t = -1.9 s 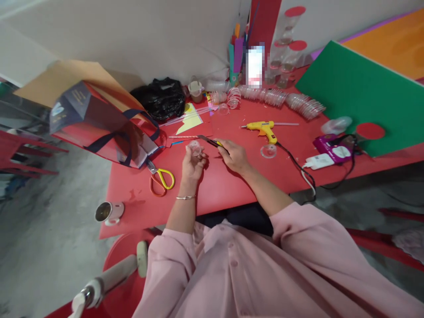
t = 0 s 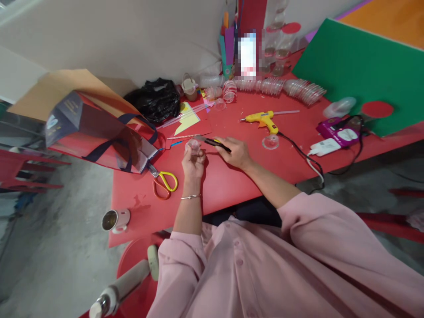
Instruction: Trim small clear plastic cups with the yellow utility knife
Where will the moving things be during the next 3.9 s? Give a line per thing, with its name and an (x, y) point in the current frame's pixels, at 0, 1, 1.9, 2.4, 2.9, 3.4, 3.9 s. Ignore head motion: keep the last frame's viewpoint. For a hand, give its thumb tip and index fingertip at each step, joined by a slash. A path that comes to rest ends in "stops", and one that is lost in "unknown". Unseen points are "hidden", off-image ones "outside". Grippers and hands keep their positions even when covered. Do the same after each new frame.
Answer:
small clear plastic cup: (194, 145) (194, 145) (196, 147) (195, 146) (188, 147) (186, 150) (179, 149)
yellow and black utility knife: (214, 142) (214, 141) (211, 145) (214, 140) (225, 127) (213, 133) (204, 123)
left hand: (189, 144)/(195, 143) (189, 143)/(195, 144) (189, 142)/(196, 146) (190, 143)/(196, 145) (192, 147)/(186, 145) (190, 147)/(188, 147) (188, 145)/(178, 145)
right hand: (218, 148)/(214, 138) (218, 146)/(215, 136) (217, 149)/(213, 138) (219, 145)/(216, 136) (230, 137)/(229, 124) (217, 138)/(213, 127) (182, 138)/(176, 123)

